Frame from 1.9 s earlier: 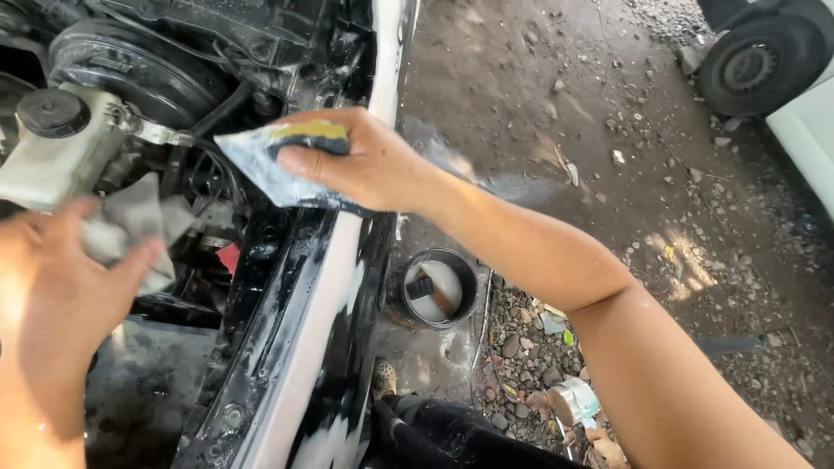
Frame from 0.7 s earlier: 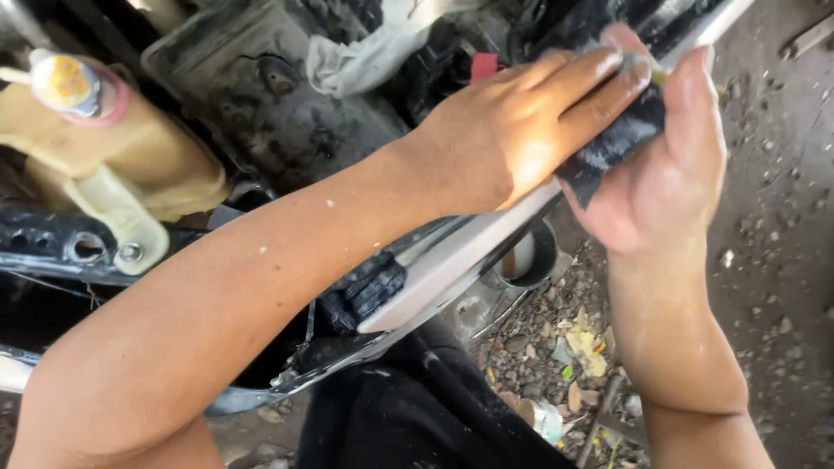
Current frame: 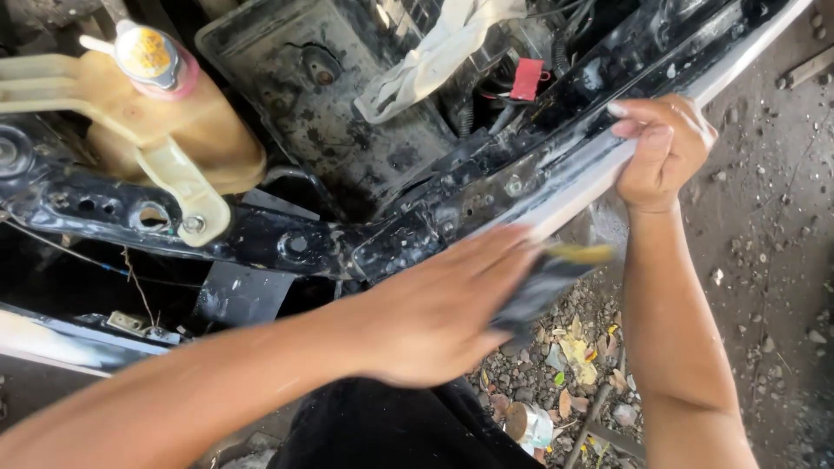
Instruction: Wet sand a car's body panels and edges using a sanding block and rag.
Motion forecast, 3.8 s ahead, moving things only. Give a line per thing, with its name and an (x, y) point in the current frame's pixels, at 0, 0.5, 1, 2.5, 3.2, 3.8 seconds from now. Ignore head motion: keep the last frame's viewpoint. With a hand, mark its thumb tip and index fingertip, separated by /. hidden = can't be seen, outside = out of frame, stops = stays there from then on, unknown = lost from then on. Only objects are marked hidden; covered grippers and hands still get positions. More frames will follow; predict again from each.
sanding block wrapped in dark sandpaper: (547, 283) (602, 276) (604, 270) (613, 65) (653, 155) (599, 155)
grey rag: (430, 59) (430, 59) hidden (517, 106) (501, 120) (477, 93)
left hand: (506, 321)/(531, 237) (548, 331)/(563, 245) (561, 318)/(574, 233) (553, 33)/(571, 62) (569, 214)/(546, 172) (553, 190)/(514, 147)
right hand: (659, 130)/(619, 109) (474, 73)/(472, 4) unknown

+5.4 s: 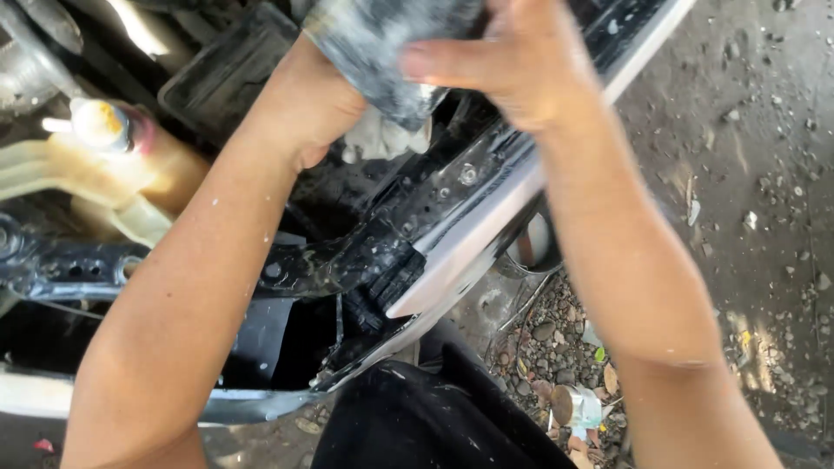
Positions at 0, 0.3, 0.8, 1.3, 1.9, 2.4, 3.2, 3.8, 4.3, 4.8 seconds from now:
sanding block wrapped in dark sandpaper: (382, 50) outside (612, 89) (541, 194) (588, 184) (639, 172) (629, 120) (635, 111) (568, 290) (583, 161)
grey rag: (384, 134) (392, 175) (514, 134) (631, 22) (280, 198) (292, 197) (274, 193) (281, 198) (281, 182) (291, 179)
left hand: (404, 58)/(391, 23) (440, 230)/(408, 90) (518, 175)/(517, 140) (625, 52)/(614, 11) (315, 220)/(283, 186) (331, 222)/(303, 179) (315, 212)/(284, 177) (320, 218)/(288, 177) (323, 208)/(291, 170) (328, 205)/(292, 164)
right hand: (409, 60)/outside outside (639, 84)/(583, 65) (584, 171)/(542, 156) (622, 170)/(564, 152) (613, 184)/(558, 180) (616, 142)/(557, 136) (600, 125)/(568, 141) (591, 232)/(534, 210) (566, 215)/(519, 177)

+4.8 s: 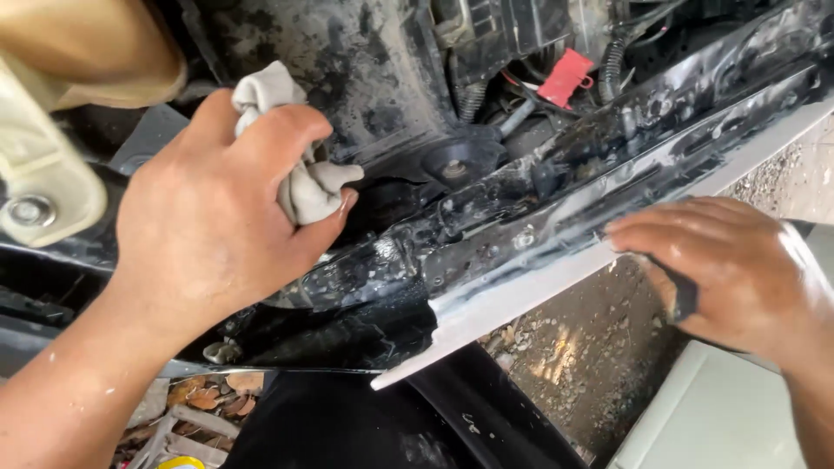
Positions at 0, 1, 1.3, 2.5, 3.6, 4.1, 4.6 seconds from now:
sanding block wrapped in dark sandpaper: (675, 289) (615, 312) (638, 282) (737, 235) (707, 276) stops
grey rag: (294, 146) (308, 138) (295, 135) (263, 151) (207, 156) (232, 144) (254, 142)
left hand: (335, 200)/(307, 128) (344, 192)/(318, 120) (337, 192)/(308, 118) (320, 199)/(301, 130) (273, 196)/(238, 115) (291, 190)/(262, 103) (316, 185)/(296, 106)
right hand: (613, 322)/(595, 270) (576, 275)/(562, 257) (617, 240)/(599, 229) (737, 228)/(704, 189) (717, 242)/(652, 209) (697, 242)/(667, 212) (691, 241)/(662, 207)

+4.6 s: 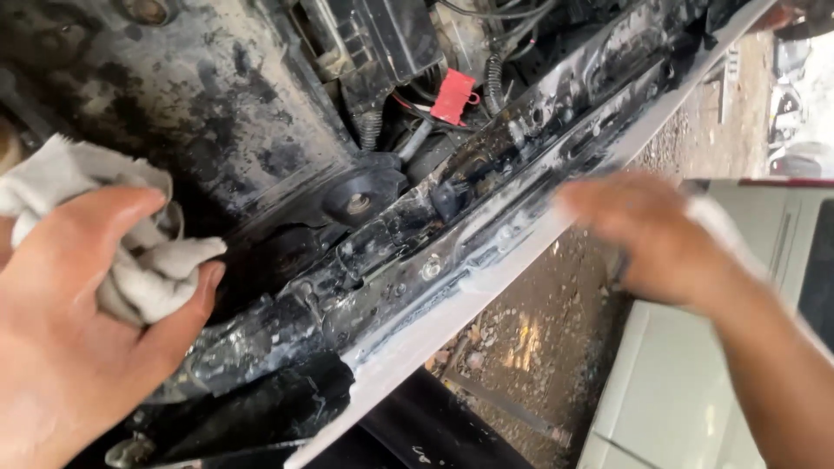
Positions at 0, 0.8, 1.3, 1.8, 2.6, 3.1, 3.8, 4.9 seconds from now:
sanding block wrapped in dark sandpaper: (620, 264) (625, 271) (662, 134) (608, 187) (763, 79) (707, 77) (656, 75) (677, 90)
grey rag: (120, 232) (616, 147) (748, 193) (647, 221) (664, 200) (668, 181) (707, 128) (717, 96)
left hand: (207, 257)/(159, 189) (602, 176)/(615, 147) (791, 247)/outside (656, 188)/(672, 110) (784, 66)/(795, 35) (643, 224)/(770, 96) (628, 102)/(665, 40) (674, 108)/(641, 120)
right hand: (605, 232)/(569, 207) (636, 267)/(644, 249) (767, 229)/(762, 151) (673, 240)/(669, 192) (721, 195)/(693, 159) (700, 146)/(679, 125) (738, 116)/(739, 113) (713, 93)/(730, 99)

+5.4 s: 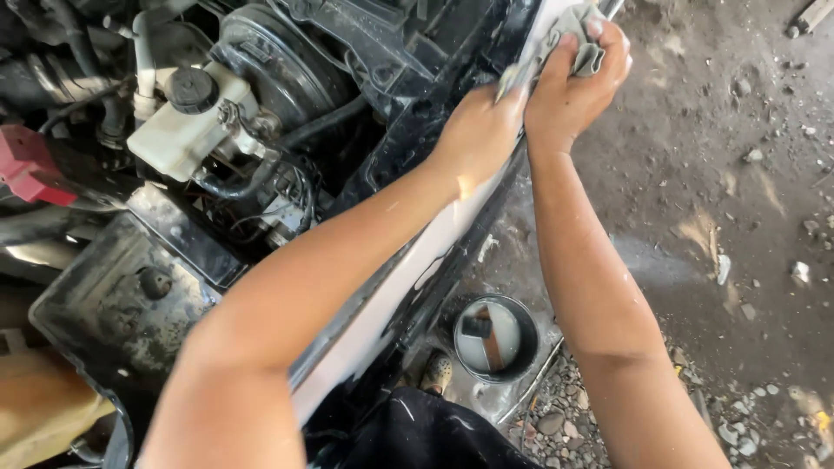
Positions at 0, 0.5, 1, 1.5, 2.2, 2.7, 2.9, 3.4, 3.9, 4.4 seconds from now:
sanding block wrapped in dark sandpaper: (513, 78) (505, 36) (511, 65) outside outside outside (533, 2) (533, 5) stops
grey rag: (571, 39) (575, 42) (581, 41) (585, 47) (586, 58) (588, 54) stops
left hand: (511, 91)/(523, 111) (509, 28)/(529, 43) (524, 70)/(529, 46) (555, 5)/(561, 16) outside/(560, 13) outside/(554, 16) outside/(556, 2) (551, 1)/(537, 15) outside/(523, 26) outside
right hand: (570, 41)/(591, 29) (574, 38)/(595, 32) (578, 41)/(599, 35) (584, 46)/(604, 42) (586, 52)/(603, 51) stops

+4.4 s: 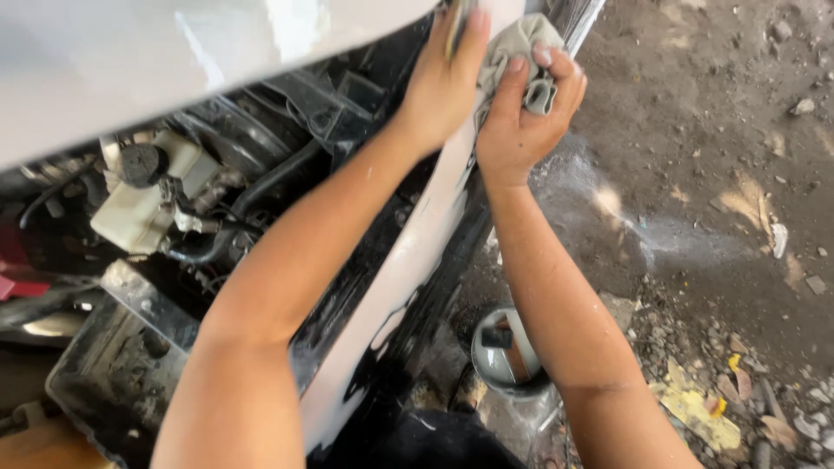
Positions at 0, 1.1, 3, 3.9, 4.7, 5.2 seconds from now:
sanding block wrapped in dark sandpaper: (457, 26) (447, 55) (417, 108) (428, 126) (442, 85) (434, 103)
grey rag: (524, 60) (523, 61) (500, 42) (533, 40) stops
left hand: (478, 8)/(476, 5) (455, 74)/(462, 119) (420, 115)/(451, 122) (433, 123)/(453, 145) (448, 103)/(463, 129) (440, 98)/(457, 129)
right hand: (519, 63)/(537, 57) (523, 57)/(539, 54) (515, 12)/outside (521, 26)/(540, 27) (516, 28)/(550, 8) (518, 26)/(544, 17)

